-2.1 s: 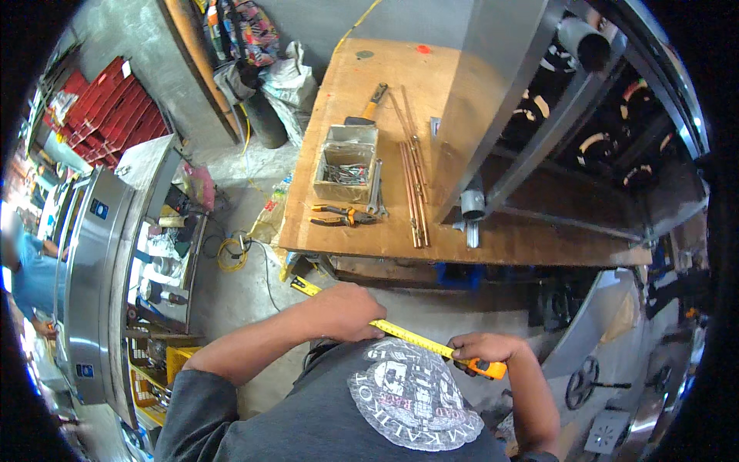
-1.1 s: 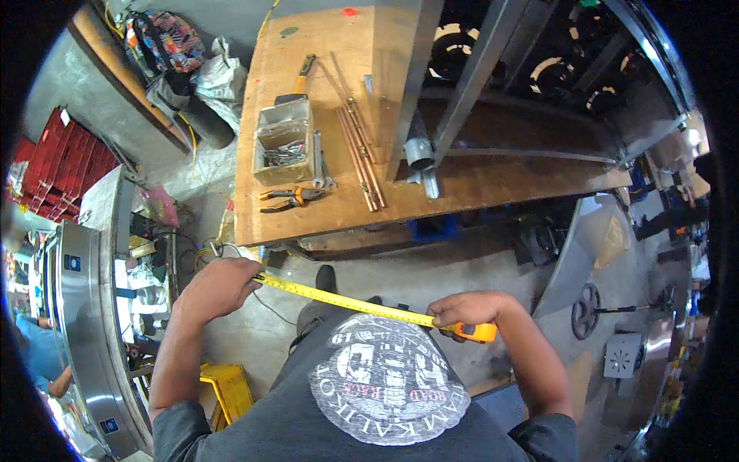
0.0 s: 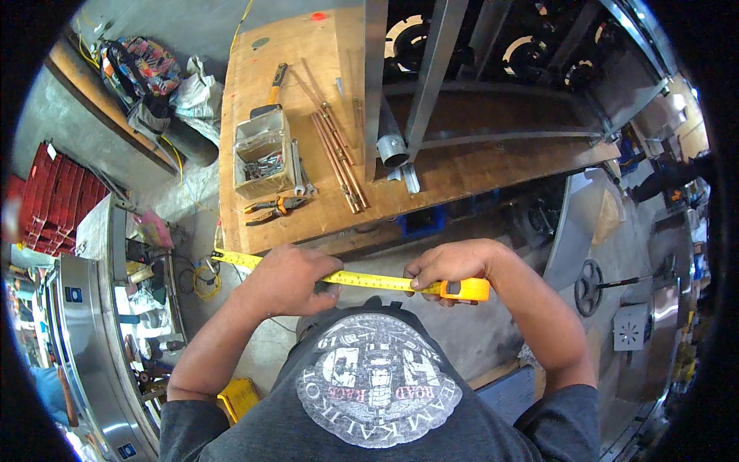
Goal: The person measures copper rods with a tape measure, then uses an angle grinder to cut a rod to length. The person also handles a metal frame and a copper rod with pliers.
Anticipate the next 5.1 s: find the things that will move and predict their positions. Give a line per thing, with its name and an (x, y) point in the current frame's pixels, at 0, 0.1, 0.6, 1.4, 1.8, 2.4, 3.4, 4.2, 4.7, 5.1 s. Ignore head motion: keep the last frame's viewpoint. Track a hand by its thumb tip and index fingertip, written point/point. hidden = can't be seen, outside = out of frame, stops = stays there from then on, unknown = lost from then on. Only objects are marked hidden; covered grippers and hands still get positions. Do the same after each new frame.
orange tape measure: (465, 290) (465, 289) (470, 288) (476, 279) (476, 280) (477, 279) (468, 286) (476, 292) (397, 309) (351, 221)
copper rod with brass fitting: hidden hidden hidden hidden hidden hidden hidden (277, 309) (270, 342) (247, 372)
left hand: (333, 292)/(335, 271) (332, 292)/(334, 272) (333, 298)/(336, 277) (335, 293)/(336, 273) (339, 297)/(337, 278) (340, 295)/(337, 275) (347, 308)/(340, 297) (295, 316)/(288, 309) (269, 351)/(266, 351) (248, 379)/(249, 381)
right hand: (414, 289)/(412, 296) (414, 288)/(412, 295) (417, 288)/(415, 292) (423, 280)/(421, 287) (425, 280)/(425, 288) (425, 279)/(423, 287) (418, 282)/(416, 278) (436, 288)/(441, 288) (369, 278)/(367, 287) (348, 185)/(350, 194)

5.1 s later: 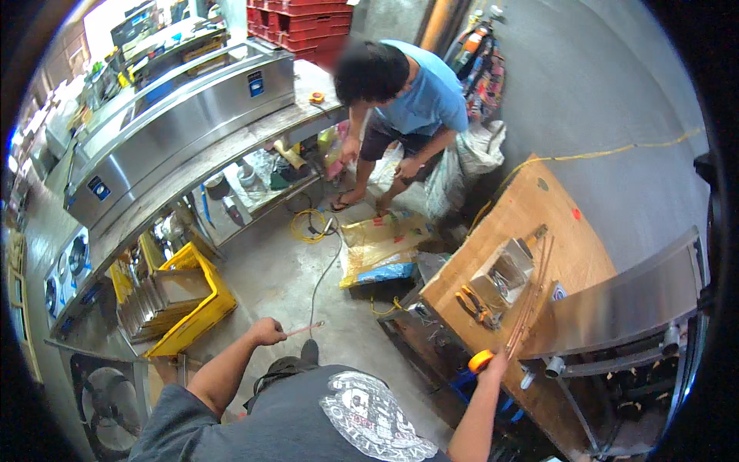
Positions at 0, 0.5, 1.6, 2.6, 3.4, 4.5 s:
orange tape measure: (480, 362) (502, 336) (511, 333) hidden hidden hidden
copper rod with brass fitting: (291, 333) (280, 285) (263, 372) outside hidden hidden
left hand: (287, 337)/(281, 337) (274, 296)/(277, 298) (262, 389)/(261, 390) outside unknown
right hand: (506, 345)/(496, 347) (518, 337)/(519, 344) (411, 363)/(411, 364) (250, 394)/(253, 391) outside (69, 422)/(74, 424)

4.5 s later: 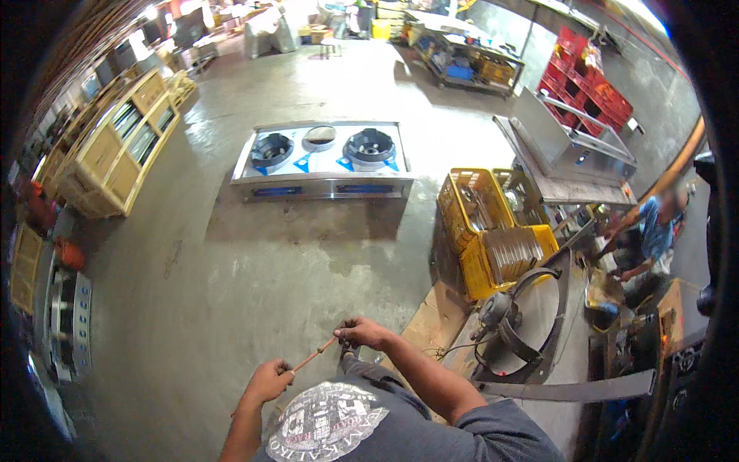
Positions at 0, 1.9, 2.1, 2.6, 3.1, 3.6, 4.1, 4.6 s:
copper rod with brass fitting: (303, 363) (453, 97) (462, 95) (483, 101) (469, 146) (463, 201) (452, 260) (399, 316)
left hand: (291, 375)/(288, 375) (448, 100)/(452, 105) (458, 95)/(459, 100) (467, 84)/(470, 90) (467, 141)/(467, 147) (459, 172)/(458, 172) (455, 244)/(456, 247) (400, 300)/(405, 303)
right hand: (334, 331)/(337, 337) (460, 96)/(460, 96) (463, 92)/(466, 96) (483, 99)/(487, 107) (467, 141)/(471, 152) (385, 215)/(380, 221) (341, 221)/(342, 220) (265, 281)/(271, 279)

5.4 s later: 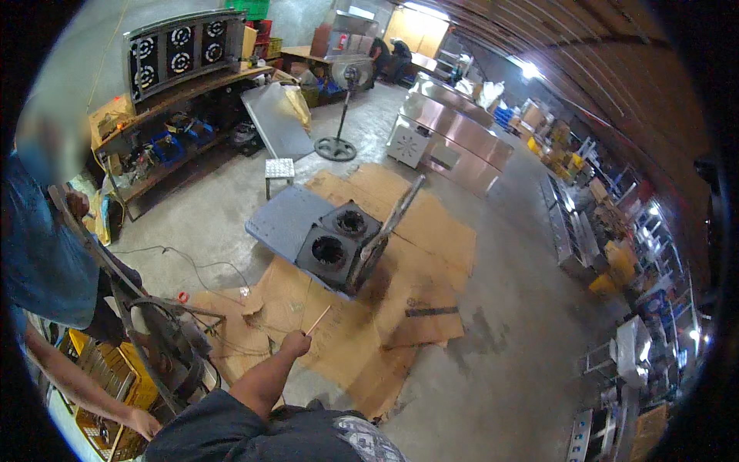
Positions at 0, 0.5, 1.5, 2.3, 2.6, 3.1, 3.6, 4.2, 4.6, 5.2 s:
orange tape measure: hidden hidden (126, 122) (126, 122) (127, 126) (137, 124) (166, 107) (199, 136) (229, 145) (290, 235)
copper rod with brass fitting: (313, 327) (263, 265) (230, 140) (129, 266) (117, 240) (106, 138) (167, 115) (217, 139) (255, 163) (300, 232)
left hand: (309, 338)/(305, 341) (265, 274)/(267, 281) (215, 156)/(216, 166) (132, 264)/(136, 270) (116, 241)/(118, 248) (101, 147)/(103, 149) (156, 122)/(159, 123) (205, 139)/(207, 143) (242, 155)/(246, 163) (304, 217)/(306, 226)
right hand: (391, 420)/(387, 424) (387, 349)/(386, 348) (240, 125)/(236, 131) (130, 139)/(132, 140) (125, 132)/(131, 125) (140, 126)/(142, 127) (166, 116)/(175, 114) (197, 145)/(215, 144) (225, 157)/(247, 153) (283, 237)/(300, 246)

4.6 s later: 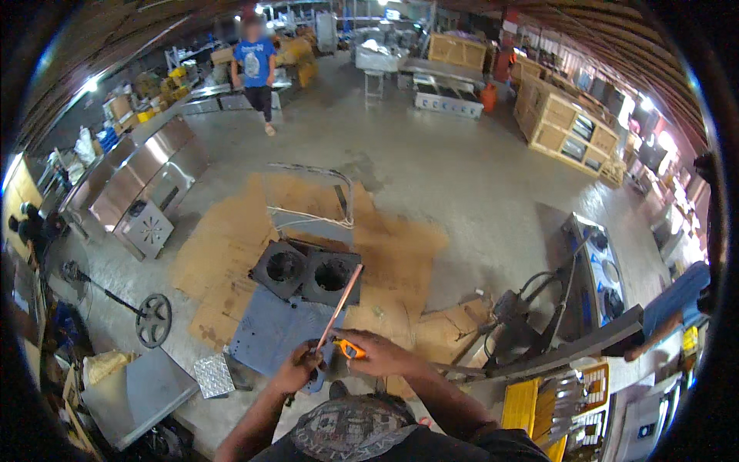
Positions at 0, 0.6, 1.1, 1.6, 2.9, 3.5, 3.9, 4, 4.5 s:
orange tape measure: (351, 350) (406, 246) (474, 217) hidden (667, 245) (671, 302) (668, 317) (667, 323) (678, 337)
copper rod with brass fitting: (328, 328) (389, 248) (451, 192) (508, 178) hidden (677, 299) (679, 315) (679, 323) (688, 336)
left hand: (319, 356)/(324, 349) (375, 245)/(380, 245) (458, 178)/(456, 175) (508, 170)/(507, 174) (662, 261)/(661, 266) (685, 294)/(685, 296) (688, 314)/(688, 316) (688, 324)/(687, 325) (694, 339)/(693, 342)
right hand: (351, 367)/(333, 332) (403, 258)/(395, 250) (464, 213)/(458, 210) (514, 203)/(509, 200) (663, 250)/(667, 262) (670, 306)/(667, 314) (667, 321)/(662, 328) (666, 327)/(662, 331) (675, 342)/(672, 341)

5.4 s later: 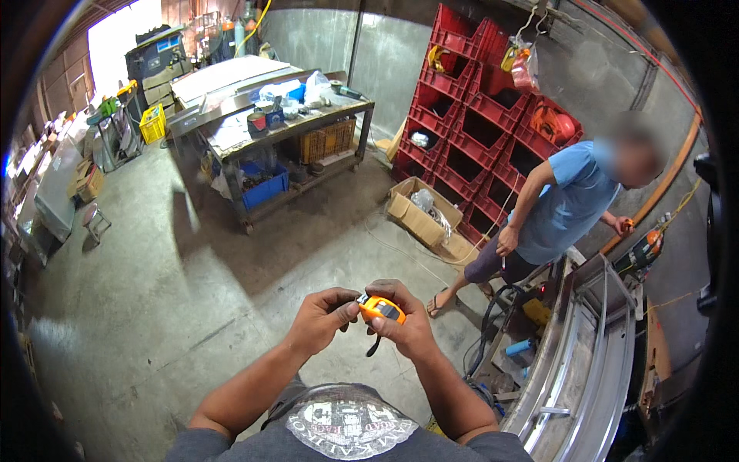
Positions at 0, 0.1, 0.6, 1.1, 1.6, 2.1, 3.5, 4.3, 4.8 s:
orange tape measure: (381, 311) (372, 293) (325, 206) (305, 215) (327, 179) (338, 152) (373, 119) (391, 107) (401, 114)
copper rod with brass fitting: (300, 356) (297, 332) (286, 229) hidden hidden hidden hidden (374, 105) hidden
left hand: (354, 307)/(361, 300) (347, 286)/(355, 283) (319, 186)/(325, 192) (276, 136)/(282, 141) (287, 125)/(300, 128) (297, 106)/(317, 113) (337, 90)/(343, 94) (328, 91)/(333, 95) (330, 105)/(336, 110)
right hand: (372, 322)/(369, 292) (365, 299)/(361, 276) (311, 207)/(345, 178) (300, 216)/(301, 218) (322, 178)/(316, 188) (335, 154)/(328, 161) (368, 115)/(362, 124) (388, 106)/(387, 112) (393, 112)/(393, 120)

